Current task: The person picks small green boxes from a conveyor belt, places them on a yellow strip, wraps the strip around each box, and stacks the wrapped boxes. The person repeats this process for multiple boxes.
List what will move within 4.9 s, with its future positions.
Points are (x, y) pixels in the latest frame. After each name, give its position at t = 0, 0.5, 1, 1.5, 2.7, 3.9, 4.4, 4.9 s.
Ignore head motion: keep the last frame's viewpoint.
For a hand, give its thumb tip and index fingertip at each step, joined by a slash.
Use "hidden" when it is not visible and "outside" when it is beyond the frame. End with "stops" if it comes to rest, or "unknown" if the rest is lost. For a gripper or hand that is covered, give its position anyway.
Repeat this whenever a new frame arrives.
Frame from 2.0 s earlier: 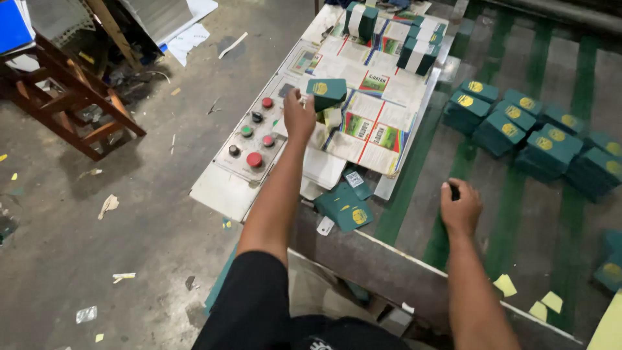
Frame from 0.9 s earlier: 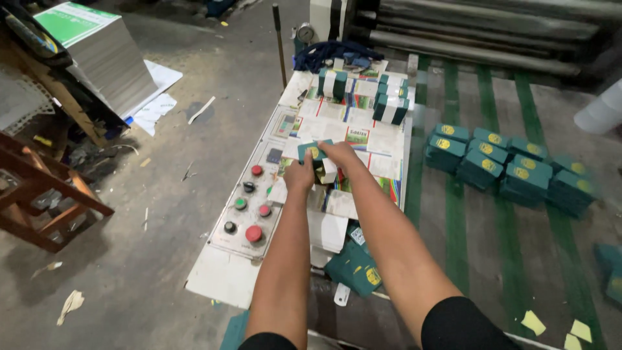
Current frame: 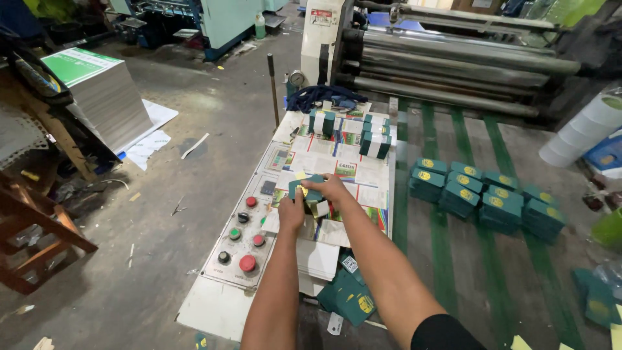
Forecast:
stack of green cards: (306, 191) (307, 219) (291, 323) (302, 323) (317, 332) outside outside outside
yellow and white paper strip: (322, 208) (322, 208) (322, 208) (339, 219) (463, 346) (537, 332) stops
left hand: (300, 187)/(297, 200) (301, 229)/(282, 203) (277, 339)/(274, 299) (292, 337)/(284, 301) (309, 347)/(291, 306) outside/(383, 329) outside outside/(434, 346)
right hand: (303, 183)/(310, 180) (307, 224)/(307, 202) (338, 236)/(341, 212) (340, 236)/(341, 233) (432, 326)/(441, 319) outside/(470, 349) outside outside

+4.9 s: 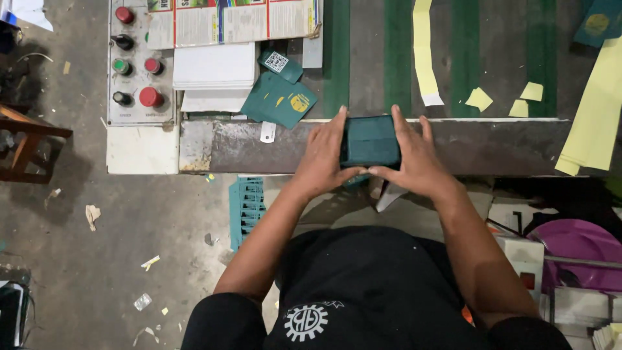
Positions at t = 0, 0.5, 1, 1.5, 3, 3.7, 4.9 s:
stack of green cards: (369, 142) (370, 144) (369, 164) (367, 139) (373, 144) (410, 104) (427, 54)
left hand: (364, 174)/(342, 108) (363, 173)/(333, 116) (321, 151)/(358, 148) (357, 156)/(350, 117) (363, 171)/(344, 131) (395, 130)/(381, 88) (421, 51)/(402, 63)
right hand: (370, 175)/(396, 105) (371, 176)/(396, 112) (407, 170)/(395, 158) (392, 161)/(403, 106) (380, 168)/(401, 118) (421, 123)/(437, 80) (437, 43)/(437, 62)

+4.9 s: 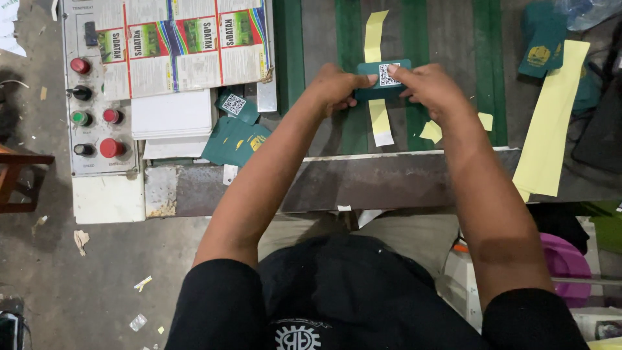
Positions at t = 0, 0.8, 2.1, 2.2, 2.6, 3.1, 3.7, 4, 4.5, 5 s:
yellow and white paper strip: (377, 107) (377, 107) (363, 75) (363, 75) (372, 86) (373, 93) (372, 87) (370, 91) (370, 87) (363, 73)
left hand: (375, 79)/(359, 88) (371, 92)/(371, 73) (366, 87)/(363, 70) (366, 87)/(363, 70) (365, 89)/(372, 68) (371, 90)/(375, 70) (371, 94)/(373, 73) (370, 95)/(373, 74) (368, 94)/(372, 72) (361, 93)/(366, 75)
right hand: (392, 70)/(396, 85) (385, 67)/(396, 87) (380, 89)/(373, 83) (380, 90)/(372, 82) (381, 93)/(376, 86) (386, 92)/(382, 83) (379, 89)/(389, 86) (402, 121)/(383, 114) (384, 115)/(389, 111) (378, 71)/(384, 67)

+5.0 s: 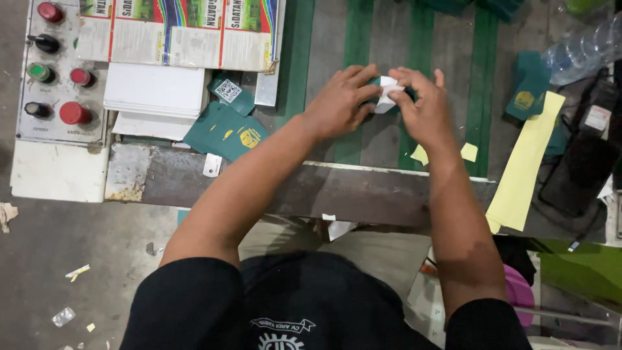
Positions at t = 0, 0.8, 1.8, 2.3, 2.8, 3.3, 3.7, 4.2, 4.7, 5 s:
stack of green cards: (392, 93) (388, 96) (385, 75) (359, 106) (360, 122) (364, 119) (357, 124) (289, 113) (288, 98) (278, 86)
yellow and white paper strip: (388, 94) (388, 97) (384, 76) (361, 105) (361, 124) (365, 120) (357, 122) (292, 115) (288, 99) (283, 80)
left hand: (370, 110)/(379, 94) (391, 102)/(376, 76) (372, 65)/(362, 71) (362, 93)/(349, 97) (319, 118)/(319, 111) (317, 129)/(320, 124) (326, 129)/(320, 118) (286, 109)/(292, 101) (274, 104)/(281, 99) (275, 86)/(282, 92)
right hand: (392, 92)/(398, 89) (390, 84)/(415, 52) (383, 86)/(388, 79) (368, 114)/(380, 93) (362, 126)/(380, 90) (357, 136)/(402, 86) (353, 133)/(389, 90) (312, 111)/(328, 71) (298, 117)/(321, 68) (296, 122)/(285, 103)

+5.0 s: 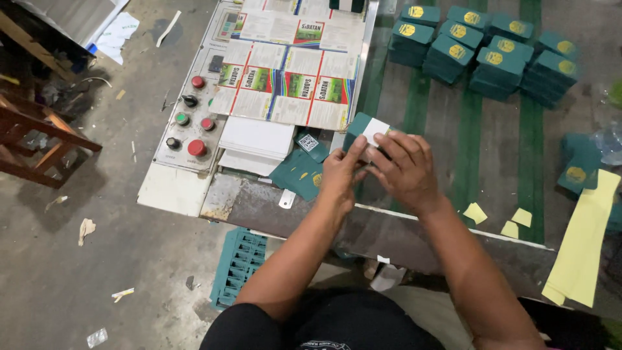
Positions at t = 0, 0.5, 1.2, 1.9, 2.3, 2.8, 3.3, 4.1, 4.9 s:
stack of green cards: (369, 138) (344, 37) outside stops
yellow and white paper strip: (374, 134) (344, 36) outside (343, 0) stops
stack of green cards: outside outside outside outside outside outside outside (284, 103) (291, 96)
yellow and white paper strip: outside outside outside outside outside outside (279, 20) (286, 122) (292, 112)
left hand: (361, 140)/(361, 147) (334, 28)/(329, 41) outside/(330, 18) outside outside outside (284, 33)/(273, 28) (293, 131)/(280, 128) (278, 91)/(274, 102)
right hand: (373, 168)/(373, 150) (390, 133)/(413, 106) (393, 134)/(404, 119) (397, 137)/(405, 124) (400, 136)/(407, 123) (400, 136)/(407, 123) (401, 134)/(408, 123) (386, 114)/(401, 98) (291, 86)/(300, 98)

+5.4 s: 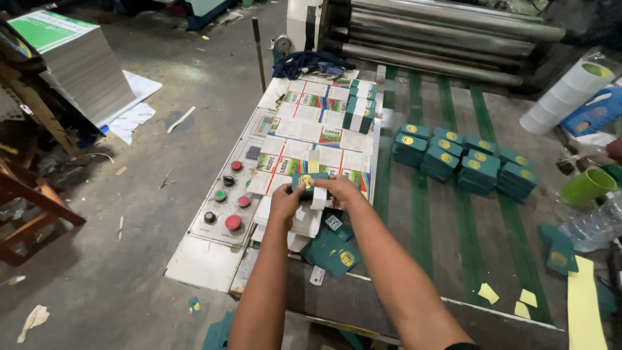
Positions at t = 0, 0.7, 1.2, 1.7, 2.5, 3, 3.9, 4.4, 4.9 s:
stack of green cards: (310, 185) (313, 188) (341, 181) (314, 185) (314, 188) (322, 189) (294, 183) (325, 302) (383, 339)
yellow and white paper strip: (318, 197) (316, 204) (308, 185) (318, 205) (318, 205) (318, 205) (328, 191) (477, 222) (441, 233)
left hand: (303, 184)/(301, 186) (307, 204)/(307, 214) (304, 210)/(302, 208) (287, 183)/(281, 189) (305, 160)/(297, 176) (320, 175)/(312, 183) (275, 178)/(284, 177) (298, 301)/(304, 278) (357, 335)/(354, 309)
right hand: (312, 183)/(317, 183) (317, 183)/(317, 187) (355, 179)/(348, 181) (314, 180)/(318, 187) (316, 183)/(317, 188) (324, 184)/(321, 186) (321, 214)/(327, 207) (457, 233)/(464, 224) (436, 216)/(452, 218)

